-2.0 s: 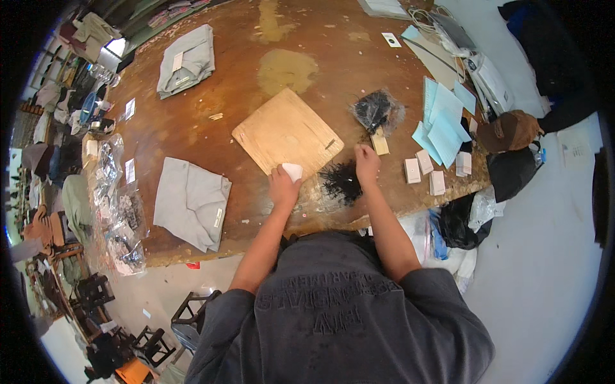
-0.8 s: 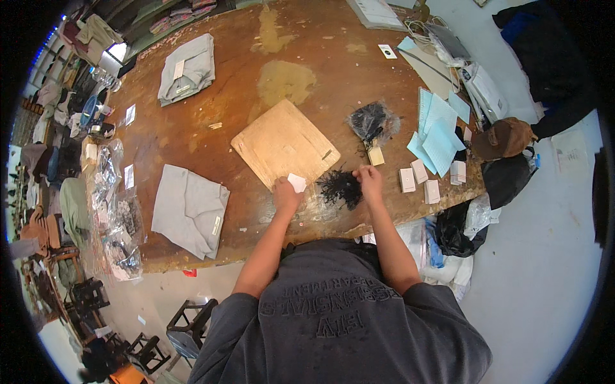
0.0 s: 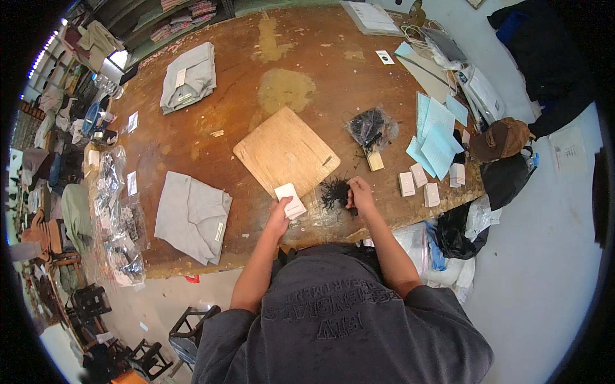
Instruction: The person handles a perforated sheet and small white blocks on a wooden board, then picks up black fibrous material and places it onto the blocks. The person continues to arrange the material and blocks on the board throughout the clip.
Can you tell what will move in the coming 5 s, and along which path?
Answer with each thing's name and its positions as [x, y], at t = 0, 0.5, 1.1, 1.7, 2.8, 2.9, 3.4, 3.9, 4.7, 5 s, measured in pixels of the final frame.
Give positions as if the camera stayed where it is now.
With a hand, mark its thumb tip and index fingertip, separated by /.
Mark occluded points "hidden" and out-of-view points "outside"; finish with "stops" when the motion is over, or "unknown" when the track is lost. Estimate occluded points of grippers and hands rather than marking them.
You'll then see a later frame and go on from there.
stack of white paper tags: [290, 201] [332, 198] [346, 169] [313, 195] [285, 198] [284, 198] [282, 198] [280, 199] [284, 184] [268, 185]
left hand: [292, 198]/[292, 191] [332, 202]/[336, 192] [348, 165]/[358, 161] [319, 194]/[325, 185] [294, 200]/[295, 194] [293, 200]/[293, 194] [291, 197]/[287, 190] [291, 198]/[287, 191] [293, 185]/[288, 178] [278, 183]/[269, 182]
right hand: [352, 179]/[350, 183] [346, 195]/[347, 195] [349, 198]/[348, 198] [359, 177]/[354, 178] [294, 199]/[295, 192] [294, 200]/[296, 194] [304, 186]/[306, 186] [296, 191]/[298, 192] [324, 150]/[326, 153] [315, 163]/[317, 154]

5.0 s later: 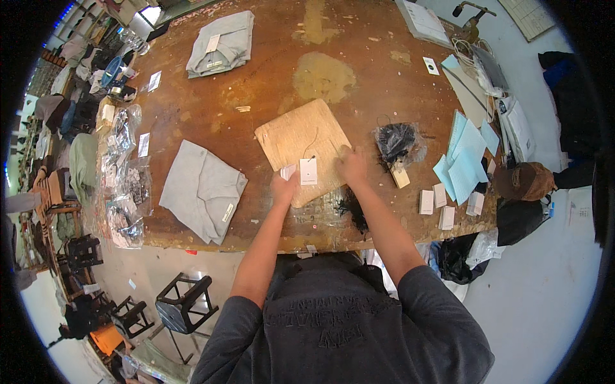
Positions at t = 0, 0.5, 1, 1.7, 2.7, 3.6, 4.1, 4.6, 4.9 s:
stack of white paper tags: [287, 172] [269, 199] [268, 199] [282, 203] [285, 204] [306, 210] [296, 211] [290, 207] [289, 206]
square wooden board: [305, 151] [293, 181] stops
pile of black tag strings: [354, 207] [355, 213] [350, 190] [347, 189] [325, 184] stops
left hand: [298, 172]/[289, 169] [275, 201]/[269, 197] [275, 202]/[270, 196] [284, 208]/[284, 197] [284, 210]/[284, 197] [313, 217]/[312, 203] [304, 211]/[304, 204] [300, 210]/[298, 199] [297, 207]/[294, 197]
right hand: [340, 160]/[344, 151] [362, 207]/[365, 205] [350, 189]/[358, 176] [356, 189]/[354, 172] [347, 195]/[348, 186] [340, 201]/[341, 198] [331, 185]/[330, 189] [306, 204]/[306, 202] [303, 206]/[302, 204]

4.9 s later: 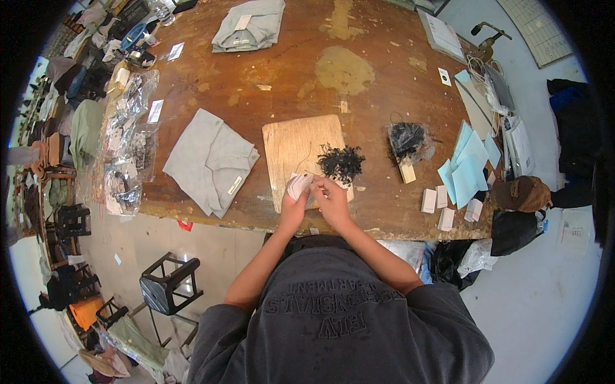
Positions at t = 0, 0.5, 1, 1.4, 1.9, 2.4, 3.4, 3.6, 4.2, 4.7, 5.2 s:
stack of white paper tags: [299, 185] [298, 185] [309, 197] [280, 180] [285, 180] [294, 180] [290, 184] [266, 185] [281, 186] [287, 185] [289, 184]
white tag with black string: hidden hidden [311, 194] [298, 185] [298, 185] hidden hidden hidden hidden hidden hidden
left hand: [307, 187]/[304, 177] [310, 186]/[306, 177] [303, 199]/[311, 187] [291, 180]/[283, 174] [296, 182]/[296, 176] [301, 175]/[303, 168] [299, 186]/[299, 178] [275, 183]/[275, 177] [288, 185]/[288, 179] [294, 186]/[293, 178] [298, 184]/[293, 175]
right hand: [313, 186]/[312, 185] [316, 182]/[316, 182] [317, 184]/[314, 187] [345, 153]/[349, 153] [364, 150]/[362, 144] [335, 178]/[332, 171] [328, 175]/[322, 168] [330, 190]/[330, 185] [309, 187]/[306, 185] [314, 180]/[314, 182] [316, 177]/[317, 175]

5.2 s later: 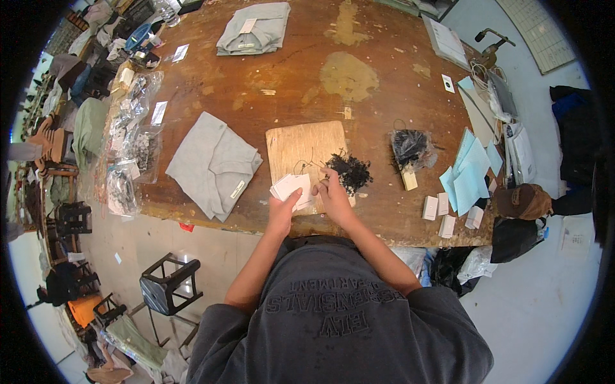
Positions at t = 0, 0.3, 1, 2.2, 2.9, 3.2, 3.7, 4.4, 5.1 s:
stack of white paper tags: [291, 189] [292, 188] [305, 200] [284, 188] [304, 193] [302, 196] [313, 209] [296, 193] [294, 184]
white tag with black string: hidden hidden [313, 198] [299, 177] [299, 177] [299, 177] [299, 177] hidden hidden
left hand: [300, 190]/[296, 180] [305, 191]/[301, 182] [304, 200]/[307, 188] [296, 190]/[294, 186] [314, 194]/[316, 181] [308, 193]/[313, 185] [323, 218]/[326, 202] [304, 193]/[306, 184] [306, 186]/[302, 178]
right hand: [319, 183]/[319, 181] [316, 183]/[319, 185] [314, 187]/[315, 190] [374, 166]/[378, 173] [329, 172]/[327, 178] [320, 186]/[317, 177] [323, 201]/[326, 200] [333, 173]/[332, 175] [321, 175]/[322, 174]

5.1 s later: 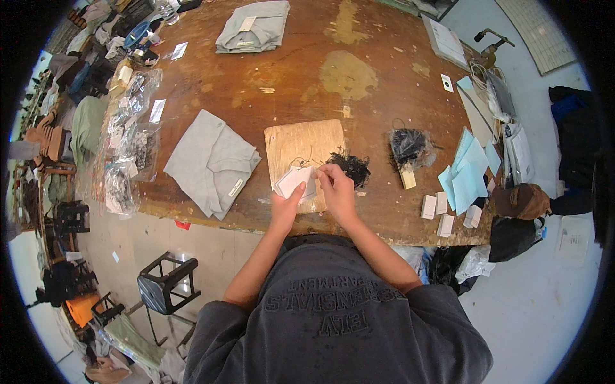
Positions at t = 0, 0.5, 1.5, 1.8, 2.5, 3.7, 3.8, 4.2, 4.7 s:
stack of white paper tags: [293, 182] [305, 194] [273, 183] [299, 187] [291, 183] [301, 190] [303, 190] [316, 204] [270, 184]
left hand: [304, 185]/[301, 176] [305, 195]/[306, 182] [285, 184]/[283, 177] [313, 196]/[312, 176] [296, 185]/[297, 177] [306, 188]/[306, 178] [306, 189]/[307, 177] [309, 204]/[316, 194] [277, 181]/[277, 178]
right hand: [320, 173]/[321, 172] [314, 179]/[313, 179] [370, 164]/[374, 170] [350, 166]/[352, 172] [337, 169]/[340, 176] [315, 177]/[316, 178] [316, 176]/[316, 177] [322, 181]/[325, 187] [373, 169]/[376, 170]

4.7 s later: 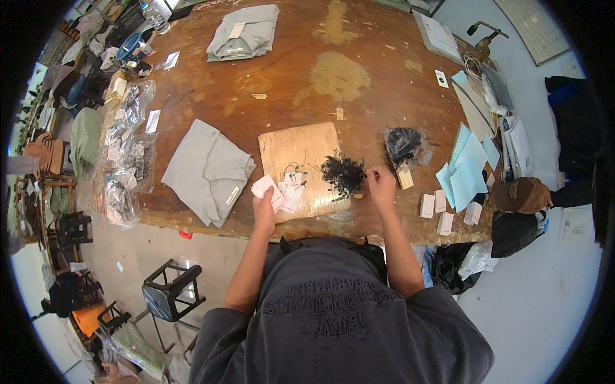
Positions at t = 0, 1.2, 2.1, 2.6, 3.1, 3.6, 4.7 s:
stack of white paper tags: [266, 190] [319, 212] [304, 201] [281, 187] [284, 188] [307, 200] [294, 184]
left hand: [273, 187]/[273, 184] [326, 219]/[327, 201] [301, 201]/[305, 190] [291, 188]/[291, 184] [293, 186]/[291, 178] [315, 202]/[315, 190] [305, 187]/[301, 176]
right hand: [369, 170]/[372, 172] [333, 173]/[327, 178] [315, 187]/[314, 191] [360, 172]/[360, 169] [372, 163]/[370, 169] [377, 157]/[375, 164] [318, 174]/[317, 177]

